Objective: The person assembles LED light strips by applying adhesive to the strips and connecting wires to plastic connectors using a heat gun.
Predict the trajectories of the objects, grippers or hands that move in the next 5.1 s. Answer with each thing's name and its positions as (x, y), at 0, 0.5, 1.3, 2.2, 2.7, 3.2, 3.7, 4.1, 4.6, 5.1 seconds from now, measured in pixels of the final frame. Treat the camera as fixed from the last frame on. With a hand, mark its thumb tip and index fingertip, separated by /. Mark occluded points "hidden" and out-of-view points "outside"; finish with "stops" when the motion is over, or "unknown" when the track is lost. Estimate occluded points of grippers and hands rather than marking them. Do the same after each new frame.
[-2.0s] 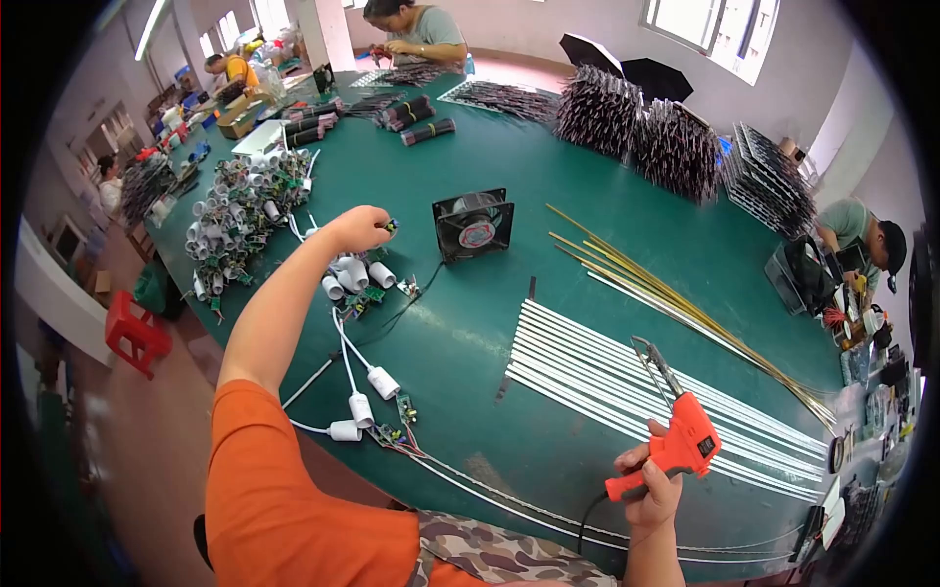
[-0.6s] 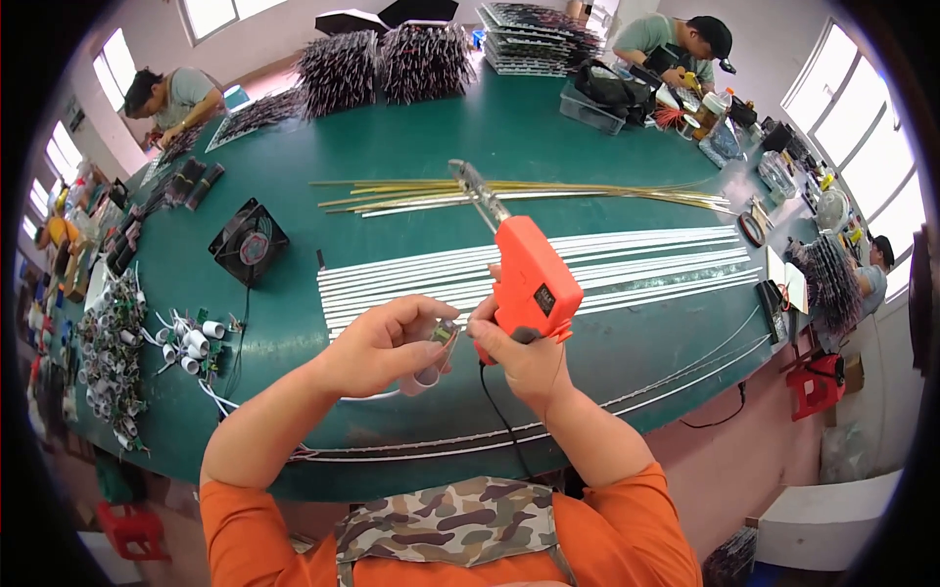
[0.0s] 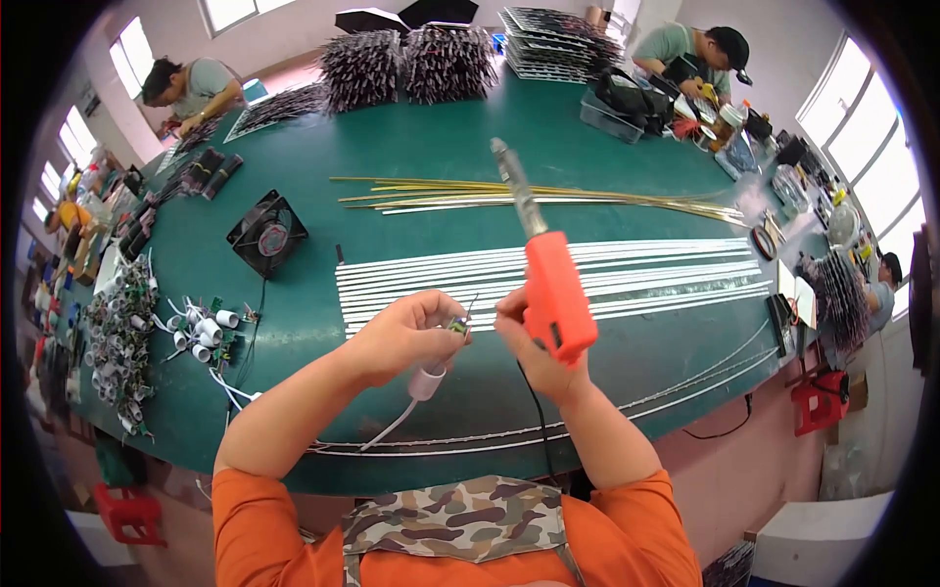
orange soldering gun: (554, 286) (541, 283) (544, 271) (518, 330) (547, 272) (557, 270) (567, 268) (570, 270) (617, 267) (540, 298)
white connector with circuit board and wires: (427, 379) (427, 391) (437, 386) (445, 381) (460, 373) (453, 378) (432, 373) (448, 357) (272, 276) (276, 306)
left hand: (465, 340)/(469, 322) (461, 359)/(477, 334) (464, 360)/(465, 333) (462, 318)/(466, 309) (469, 324)/(474, 305) (486, 330)/(487, 318) (479, 325)/(465, 310) (481, 347)/(478, 333) (287, 284)/(282, 265) (343, 349)/(336, 335)
right hand: (495, 327)/(512, 298) (488, 332)/(505, 286) (496, 310)/(508, 289) (481, 335)/(494, 307) (493, 313)/(500, 290) (507, 308)/(520, 272) (516, 302)/(542, 261) (520, 304)/(534, 270) (554, 300)/(574, 257) (499, 354)/(506, 300)

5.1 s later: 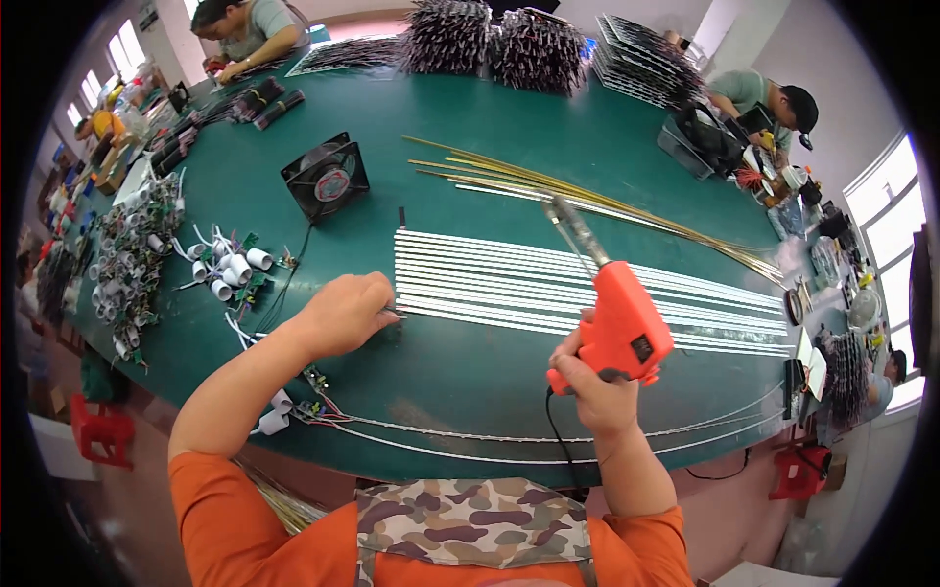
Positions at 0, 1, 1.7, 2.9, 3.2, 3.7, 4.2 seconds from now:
orange soldering gun: (623, 318) (545, 333) (499, 352) (512, 346) stops
white connector with circuit board and wires: (342, 260) (326, 298) (334, 289) stops
right hand: (570, 364)/(588, 311) (525, 376)/(523, 337) (485, 393)/(484, 362) (494, 390)/(493, 357) stops

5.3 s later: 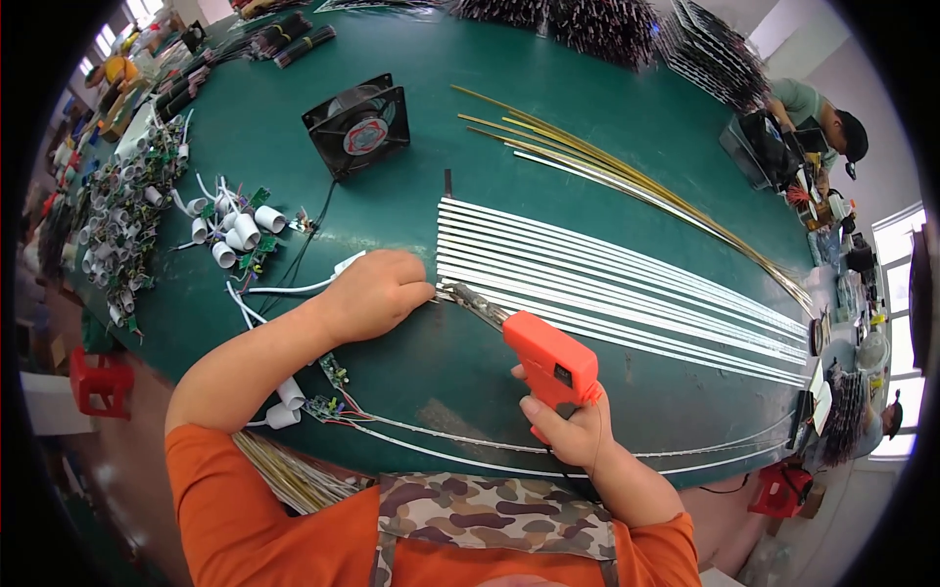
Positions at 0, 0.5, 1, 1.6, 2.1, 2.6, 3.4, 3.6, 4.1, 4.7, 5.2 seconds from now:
left hand: (418, 299)/(426, 293) (416, 300)/(423, 292) (418, 303)/(428, 292) (418, 304)/(426, 293) (419, 304)/(431, 292) (418, 302)/(425, 293) (417, 300)/(428, 292) (417, 303)/(427, 293) (412, 297)/(422, 290) (407, 285)/(414, 280) (407, 283)/(413, 277)
right hand: (528, 404)/(530, 362) (524, 405)/(527, 361) (524, 405)/(526, 370) (522, 408)/(525, 375) (541, 403)/(541, 361) (542, 405)/(544, 359) (522, 404)/(524, 360) (522, 404)/(522, 359) (541, 402)/(551, 349) (528, 399)/(543, 339) (523, 394)/(540, 334)

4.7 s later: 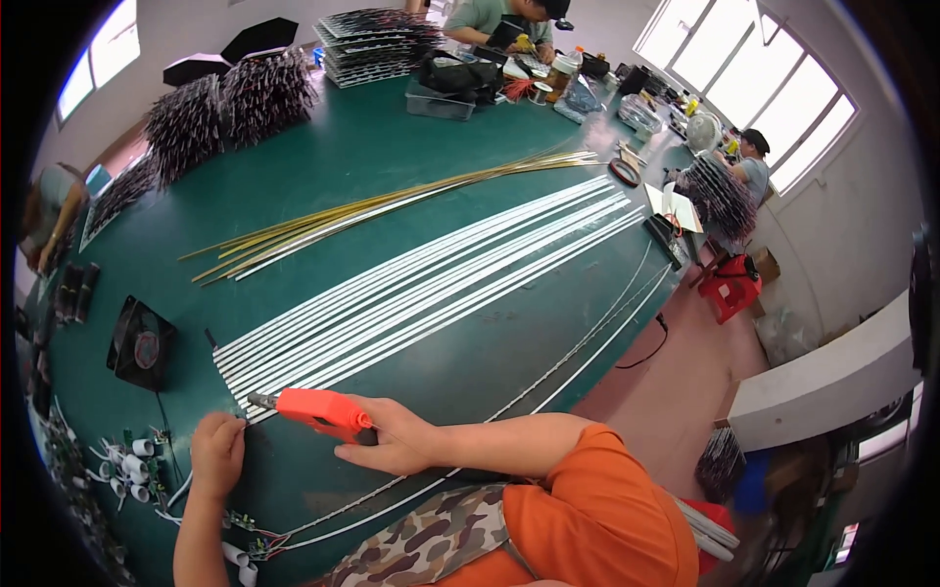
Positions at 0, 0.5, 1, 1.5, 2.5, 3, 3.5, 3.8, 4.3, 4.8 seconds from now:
orange soldering gun: (320, 411) (318, 408) (318, 404) (353, 394) (340, 411) (348, 387) (349, 394) (345, 399) (330, 404) (354, 393)
right hand: (347, 451)/(320, 403) (342, 450)/(318, 401) (344, 447)/(321, 404) (365, 441)/(344, 402) (356, 449)/(339, 429) (356, 434)/(341, 407) (362, 441)/(341, 408) (360, 442)/(338, 406) (350, 446)/(326, 404) (367, 439)/(345, 400)

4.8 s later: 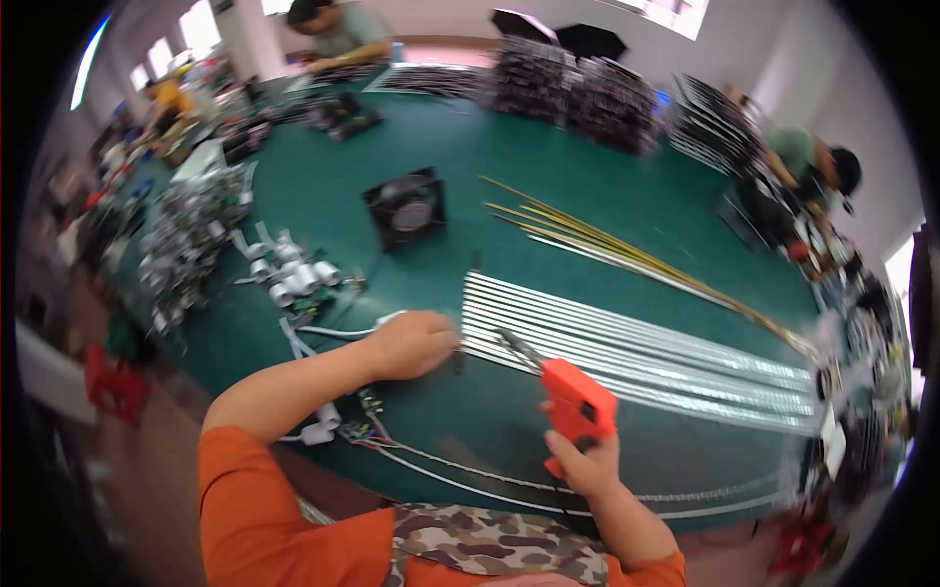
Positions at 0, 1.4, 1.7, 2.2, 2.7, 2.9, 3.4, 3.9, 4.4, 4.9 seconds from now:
orange soldering gun: (576, 398) (561, 389) (562, 391) (560, 388) (557, 389) (556, 388) (553, 389) (551, 387) (548, 386) (576, 397)
white connector with circuit board and wires: (389, 320) (374, 321) (370, 324) (363, 328) (364, 328) (364, 327) (363, 331) (363, 330) (361, 327) (385, 319)
right hand: (552, 436)/(562, 396) (543, 431)/(553, 389) (545, 431)/(552, 390) (543, 429)/(552, 390) (541, 431)/(551, 388) (540, 430)/(551, 386) (538, 431)/(549, 386) (536, 430)/(547, 386) (535, 427)/(545, 386) (553, 434)/(560, 398)

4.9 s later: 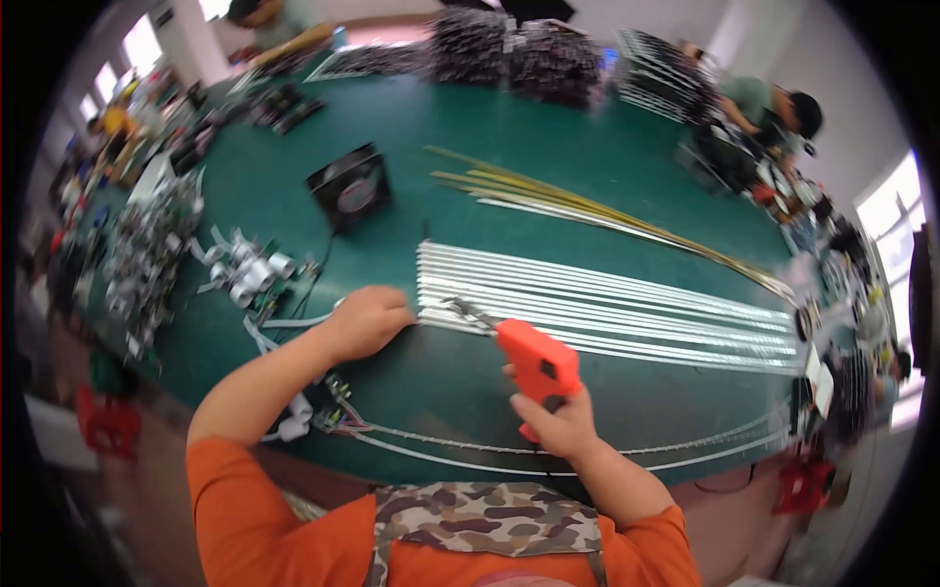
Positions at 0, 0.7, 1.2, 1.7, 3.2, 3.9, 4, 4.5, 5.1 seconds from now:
orange soldering gun: (536, 358) (527, 359) (514, 365) (513, 365) (526, 353) (567, 351) (569, 353) (556, 356) (584, 328)
white connector with circuit board and wires: (339, 307) (341, 307) (341, 306) hidden (347, 316) (373, 390) stops
white connector with circuit board and wires: (280, 266) (280, 266) (280, 266) (280, 266) (280, 266) (280, 266) (280, 266) (290, 275) (422, 355)
right hand: (518, 398)/(520, 360) (512, 403)/(508, 370) (503, 405)/(500, 384) (503, 407)/(501, 385) (516, 396)/(519, 355) (544, 396)/(550, 350) (545, 396)/(553, 350) (535, 395)/(539, 352) (533, 377)/(540, 342)

